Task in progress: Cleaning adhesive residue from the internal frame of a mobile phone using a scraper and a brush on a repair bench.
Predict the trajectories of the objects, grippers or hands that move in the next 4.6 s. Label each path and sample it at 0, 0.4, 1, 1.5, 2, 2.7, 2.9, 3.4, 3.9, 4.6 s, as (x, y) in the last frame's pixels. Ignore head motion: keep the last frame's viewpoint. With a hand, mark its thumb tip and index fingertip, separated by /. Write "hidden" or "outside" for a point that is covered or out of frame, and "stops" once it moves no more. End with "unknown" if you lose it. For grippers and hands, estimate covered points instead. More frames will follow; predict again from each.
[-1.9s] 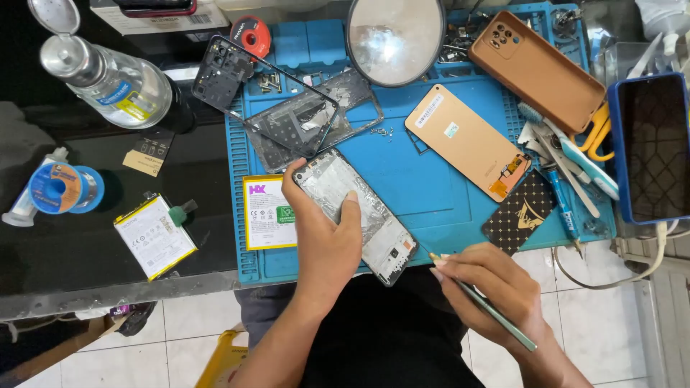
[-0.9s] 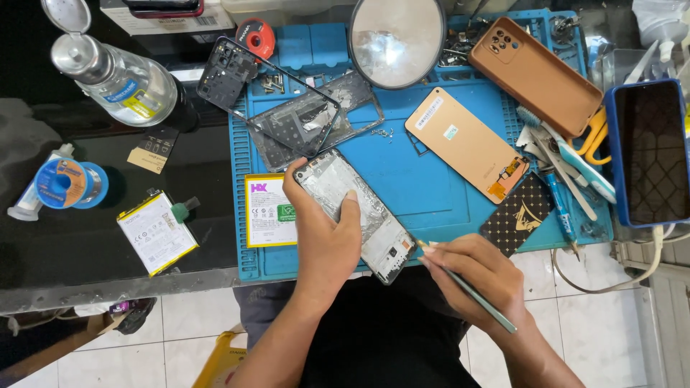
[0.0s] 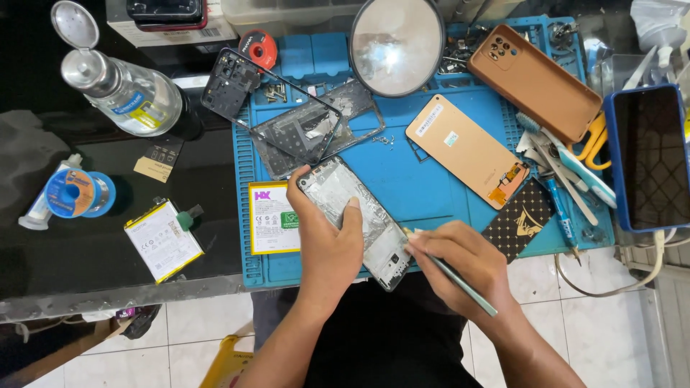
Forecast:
green-handled metal scraper: (450, 271) (453, 275) (448, 263) (456, 273) (468, 279) (465, 277) (467, 275) (463, 277) (462, 273) (468, 280)
right hand: (408, 251)/(415, 244) (413, 257)/(419, 249) (406, 244)/(412, 239) (412, 253)/(418, 247) (421, 258)/(431, 251) (420, 255)/(429, 251) (421, 256)/(427, 251) (418, 257)/(427, 251) (417, 252)/(425, 249) (421, 258)/(432, 254)

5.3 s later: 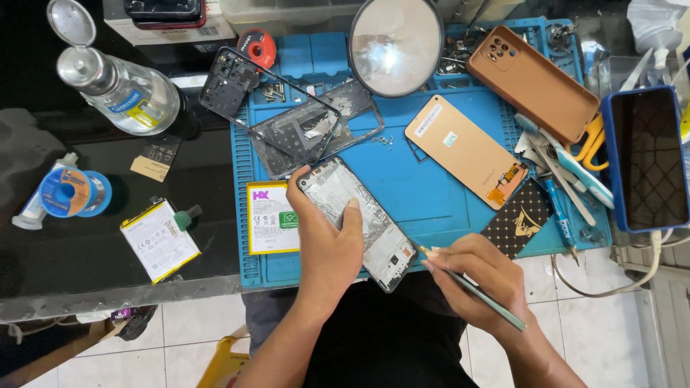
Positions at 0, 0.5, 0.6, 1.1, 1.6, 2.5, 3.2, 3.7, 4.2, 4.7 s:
green-handled metal scraper: (471, 288) (460, 278) (464, 288) (460, 281) (451, 272) (453, 271) (451, 266) (465, 269) (465, 277) (478, 289)
right hand: (425, 267)/(435, 260) (417, 255)/(426, 254) (420, 261)/(432, 263) (415, 254)/(429, 257) (408, 246)/(419, 247) (412, 242)/(422, 243) (407, 243)/(414, 239) (417, 249)/(424, 244) (421, 253)/(431, 253) (431, 269)/(438, 261)

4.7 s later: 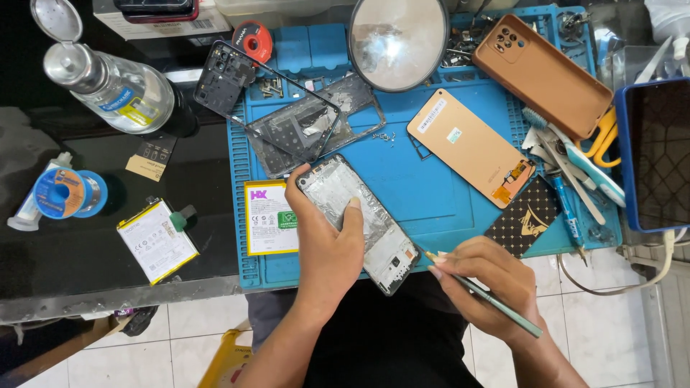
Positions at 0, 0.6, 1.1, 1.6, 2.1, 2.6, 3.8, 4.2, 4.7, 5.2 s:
right hand: (433, 270)/(440, 263) (446, 273)/(441, 267) (440, 274)/(441, 266) (435, 274)/(442, 264) (428, 271)/(436, 269) (424, 263)/(433, 264) (427, 272)/(439, 268) (424, 258)/(434, 255) (431, 266)/(440, 259) (436, 276)/(447, 269)

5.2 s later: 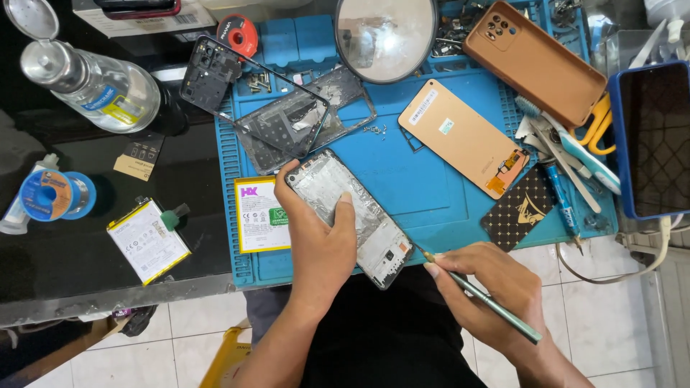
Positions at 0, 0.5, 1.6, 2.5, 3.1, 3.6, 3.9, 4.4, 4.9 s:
green-handled metal scraper: (480, 295) (479, 308) (463, 314) (458, 315) (461, 309) (452, 302) (453, 301) (469, 285) (453, 272)
right hand: (429, 270)/(439, 262) (433, 287)/(442, 278) (429, 287)/(430, 276) (423, 285)/(423, 278) (426, 278)/(434, 278) (416, 265)/(428, 269) (417, 264)/(429, 270) (445, 252)/(433, 239) (426, 236)/(425, 230)

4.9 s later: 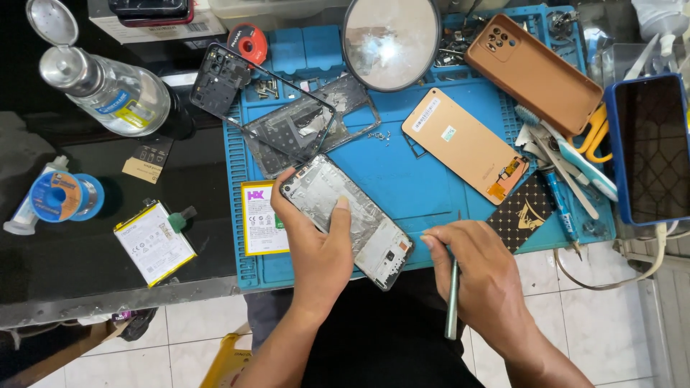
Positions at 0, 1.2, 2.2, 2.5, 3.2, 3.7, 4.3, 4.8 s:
silver phone internal frame: (346, 222) (346, 224) (346, 223) (348, 224) (352, 227) (351, 228) (343, 229) (237, 229)
green-handled metal scraper: (455, 275) (556, 216) (468, 197) stops
light blue toothbrush: (571, 153) (571, 153) (570, 154) (567, 149) (465, 240) (475, 263) (494, 292) (475, 304)
left hand: (339, 204)/(297, 171) (340, 206)/(295, 173) (341, 207)/(297, 172) (341, 208)/(298, 173) (346, 208)/(308, 171) (345, 209)/(309, 171) (336, 209)/(292, 173) (222, 217)/(146, 199)
right hand: (428, 239)/(427, 233) (506, 217)/(525, 209) (580, 166)/(583, 148) (571, 160)/(584, 149) (491, 246)/(478, 239) (510, 275)/(475, 258) (528, 316)/(505, 295) (478, 326)/(479, 304)

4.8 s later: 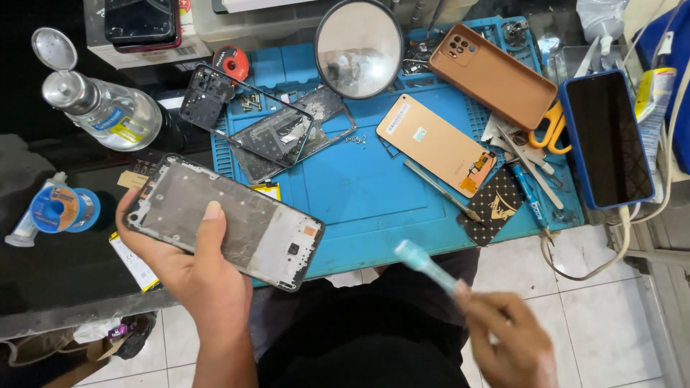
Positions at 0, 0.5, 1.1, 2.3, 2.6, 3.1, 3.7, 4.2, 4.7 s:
silver phone internal frame: (224, 223) (240, 220) (263, 215) (324, 222) stops
light blue toothbrush: (453, 287) (447, 243) (428, 271) (454, 253) (428, 284) (436, 277) (434, 258) (438, 278) (412, 253)
left hand: (210, 212)/(140, 196) (227, 206)/(161, 189) (251, 197)/(196, 169) (317, 199)/(286, 164) stops
right hand: (461, 313)/(461, 290) (459, 268)/(455, 243) (463, 286)/(434, 267) (486, 281)/(465, 261) (454, 307)/(434, 284) (471, 298)/(444, 277) (461, 282)/(443, 261) (473, 304)/(445, 273) (432, 282)/(416, 250)

